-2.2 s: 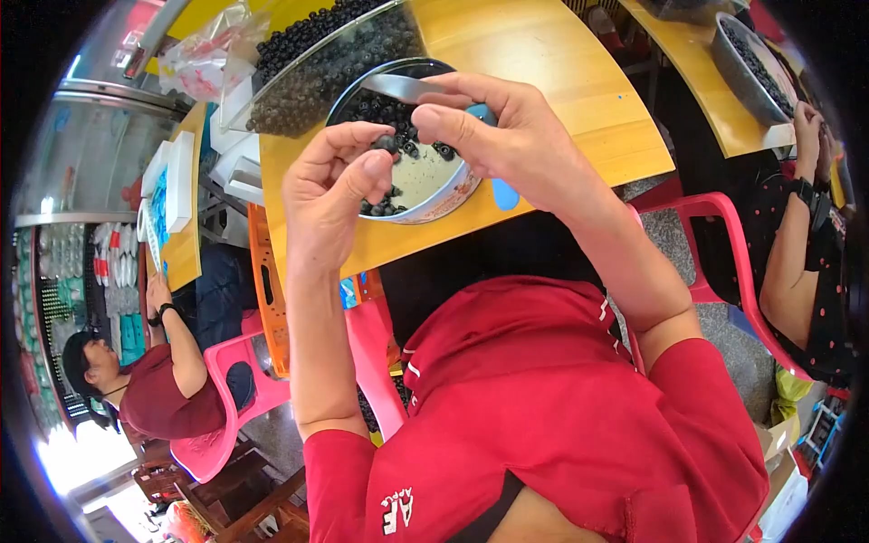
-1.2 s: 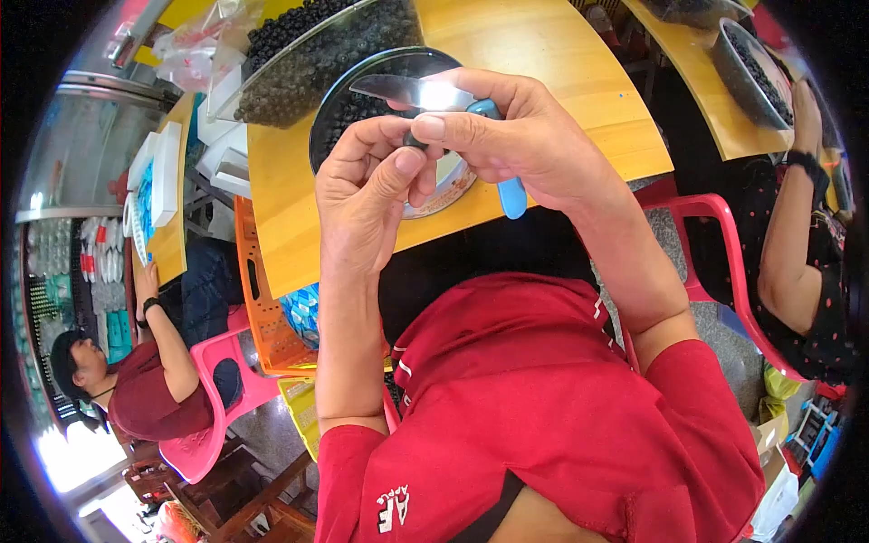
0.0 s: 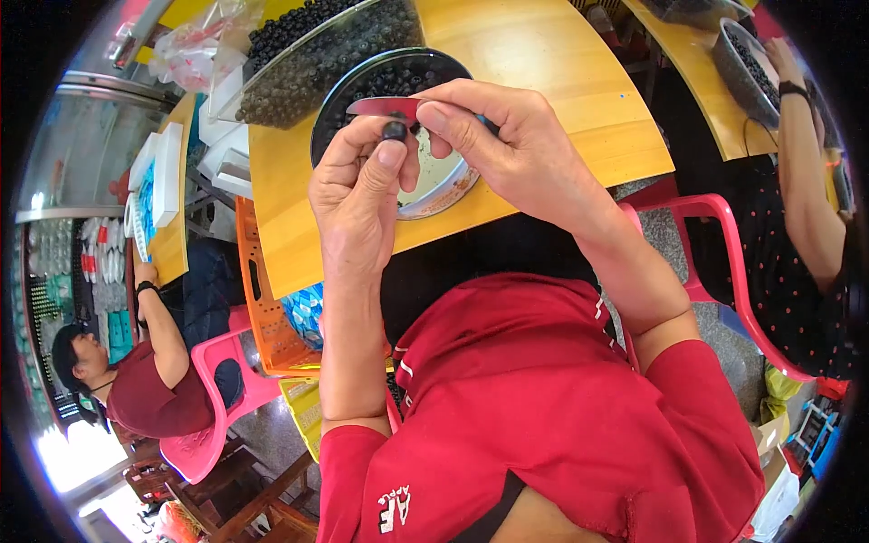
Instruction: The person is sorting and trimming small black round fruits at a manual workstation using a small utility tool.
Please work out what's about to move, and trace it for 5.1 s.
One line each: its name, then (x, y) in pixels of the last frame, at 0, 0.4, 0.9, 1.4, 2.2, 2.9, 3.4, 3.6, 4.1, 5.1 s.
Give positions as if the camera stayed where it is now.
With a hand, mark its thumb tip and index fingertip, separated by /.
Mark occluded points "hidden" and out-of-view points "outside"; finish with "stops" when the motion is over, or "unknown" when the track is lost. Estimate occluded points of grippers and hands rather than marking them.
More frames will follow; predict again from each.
small knife with blue handle: (455, 117) (494, 74) (498, 73) (484, 86) (479, 93) (464, 105) (482, 79) (493, 70) (496, 69) (474, 96)
small black round fruit: (394, 132) (357, 135) hidden hidden hidden hidden hidden hidden hidden hidden
small black round fruit: hidden hidden hidden (429, 116) (415, 114) (402, 114) (358, 117) hidden hidden hidden
left hand: (387, 143)/(392, 117) (354, 113)/(374, 108) (423, 137)/(407, 120) (437, 132)/(422, 106) (422, 125)/(414, 105) (395, 120)/(392, 101) (340, 107)/(366, 97) (346, 94)/(365, 90) (442, 145)/(420, 140) (424, 127)/(406, 107)
right hand: (433, 111)/(412, 104) (468, 63)/(438, 68) (465, 65)/(445, 73) (440, 93)/(422, 87) (443, 89)/(420, 92) (435, 101)/(414, 91) (454, 74)/(424, 77) (472, 58)/(441, 70) (475, 53)/(443, 57) (432, 102)/(411, 89)

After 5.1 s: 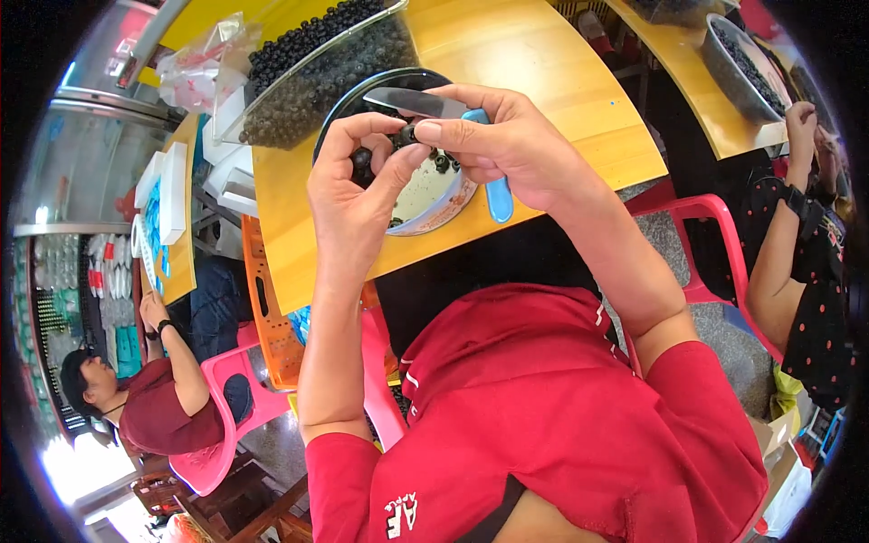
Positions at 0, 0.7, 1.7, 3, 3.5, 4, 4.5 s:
small knife with blue handle: (466, 115) (465, 118) (454, 126) (483, 99) (468, 109) stops
small black round fruit: (411, 134) (409, 142) (390, 138) hidden hidden hidden hidden
small black round fruit: hidden hidden hidden (423, 137) (412, 131) (402, 128) (408, 135)
left hand: (420, 147)/(402, 129) (422, 150)/(412, 128) (384, 145)/(387, 132) (424, 151)/(416, 128) (419, 147)/(408, 121) stops
right hand: (426, 124)/(406, 111) (417, 128)/(407, 119) (430, 120)/(399, 116) (440, 95)/(431, 93) (428, 125)/(414, 106) (427, 124)/(408, 105) (428, 123)/(407, 108)

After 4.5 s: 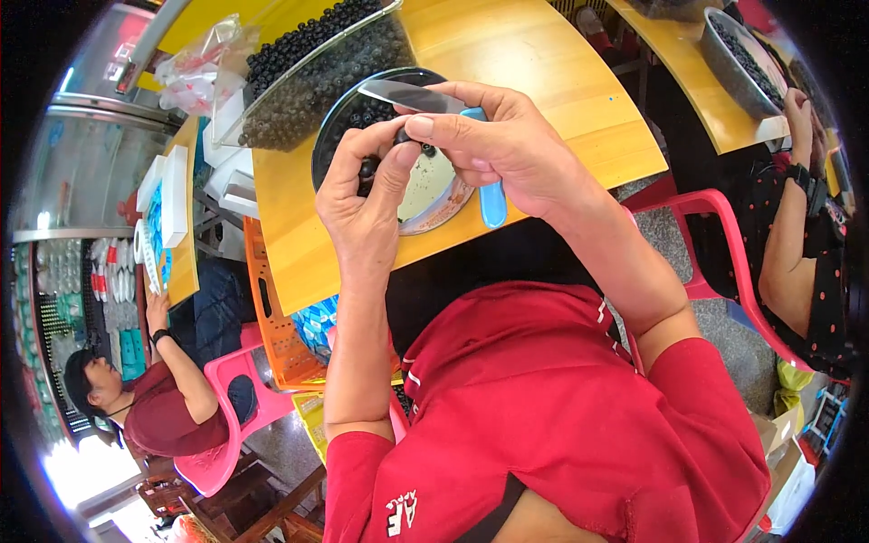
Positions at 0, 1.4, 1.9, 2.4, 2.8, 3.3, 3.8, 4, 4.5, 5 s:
small knife with blue handle: (462, 110) (454, 121) (491, 78) (493, 77) (491, 81) (472, 106) (468, 110) (469, 105) (462, 113) (455, 122)
small black round fruit: (405, 136) (386, 135) hidden hidden hidden hidden hidden hidden hidden hidden
small black round fruit: hidden hidden hidden hidden (426, 133) (420, 136) (414, 143) (418, 138) (393, 138) (393, 134)
left hand: (412, 148)/(399, 124) (377, 143)/(378, 123) (421, 139)/(420, 132) (430, 156)/(427, 143) (431, 145)/(419, 130) (427, 151)/(414, 131) (421, 155)/(405, 133) (426, 154)/(411, 133) (394, 149)/(385, 130) (386, 148)/(384, 125)
right hand: (423, 123)/(402, 109) (426, 111)/(398, 116) (470, 65)/(437, 68) (471, 64)/(443, 69) (454, 72)/(436, 77) (428, 116)/(415, 103) (425, 132)/(407, 108) (427, 125)/(408, 94) (436, 105)/(406, 97) (430, 115)/(396, 111)

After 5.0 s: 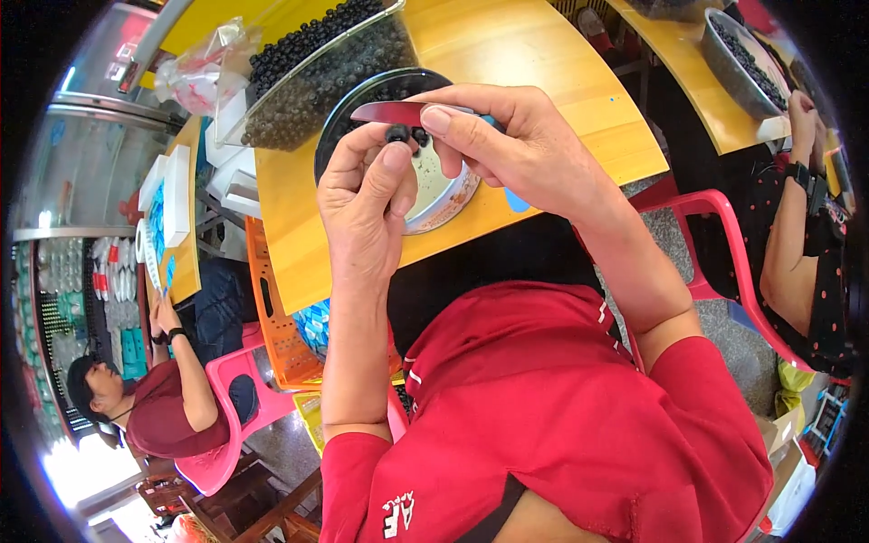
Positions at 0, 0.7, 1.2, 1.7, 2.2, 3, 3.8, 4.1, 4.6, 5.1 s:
small knife with blue handle: (459, 122) (470, 100) (495, 69) (494, 71) (484, 84) (470, 105) (465, 113) (464, 117) (467, 113) (457, 138)
small black round fruit: hidden hidden hidden hidden hidden (410, 128) (406, 136) (415, 141) (404, 141) (390, 150)
left hand: (390, 148)/(387, 126) (371, 127)/(389, 115) (456, 142)/(454, 129) (431, 158)/(437, 152) (424, 168)/(423, 152) (420, 145)/(406, 120) (411, 146)/(406, 122) (433, 151)/(420, 127) (400, 151)/(404, 128) (391, 157)/(385, 139)
right hand: (434, 115)/(400, 111) (442, 99)/(414, 102) (477, 66)/(444, 62) (475, 66)/(442, 67) unknown

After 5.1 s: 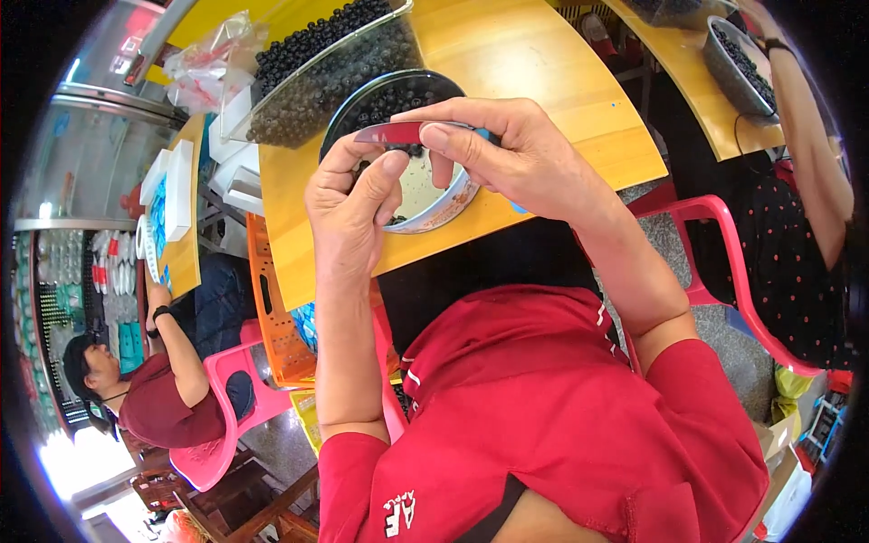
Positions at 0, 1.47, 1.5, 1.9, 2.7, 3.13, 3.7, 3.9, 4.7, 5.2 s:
small knife with blue handle: (459, 137) (470, 117) (471, 116) (469, 116) (467, 117) (452, 123) (454, 114) (493, 108) (487, 100) (483, 88)
small black round fruit: hidden (412, 144) (411, 141) (412, 139) (412, 142) (382, 132) (342, 148) hidden hidden hidden
left hand: (394, 155)/(389, 137) (424, 153)/(418, 128) (424, 152)/(418, 127) (411, 153)/(409, 127) (392, 153)/(418, 126) (375, 141)/(395, 127) (319, 160)/(352, 136) (228, 266)/(250, 281) (254, 323)/(249, 312) (380, 196)/(375, 188)
right hand: (431, 136)/(399, 126) (426, 125)/(412, 112) (427, 124)/(413, 112) (430, 119)/(410, 111) (429, 125)/(410, 115) (434, 121)/(405, 103) (437, 114)/(410, 110) (465, 67)/(440, 70) (470, 82)/(439, 75) (464, 85)/(432, 81)

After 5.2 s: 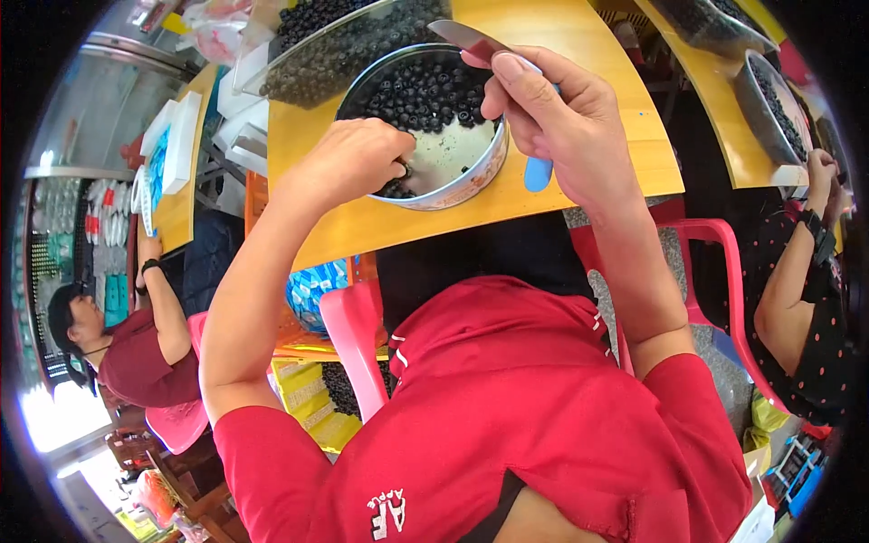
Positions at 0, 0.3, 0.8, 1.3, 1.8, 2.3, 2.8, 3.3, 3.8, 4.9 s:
small knife with blue handle: (527, 73) (526, 75) (496, 102) (504, 95) (498, 103) (492, 109) (539, 60) (534, 71) (504, 90) (505, 96)
small black round fruit: hidden hidden (436, 123) (449, 111) (438, 105) (430, 111) (373, 103) hidden hidden hidden
left hand: (393, 167)/(389, 158) (404, 168)/(403, 158) (438, 135)/(439, 88) (459, 130)/(452, 98) (432, 111)/(438, 95) (422, 117)/(430, 99) (368, 91)/(392, 86) (437, 134)/(436, 115) (461, 126)/(455, 107) (443, 117)/(447, 102)
right hand: (509, 66)/(473, 56) (508, 67)/(474, 63) (448, 105)/(448, 90) (460, 95)/(451, 87) (474, 94)/(445, 72) (461, 105)/(434, 86) (517, 50)/(490, 39) (512, 57)/(483, 50) (467, 88)/(452, 82) (466, 86)/(448, 84)

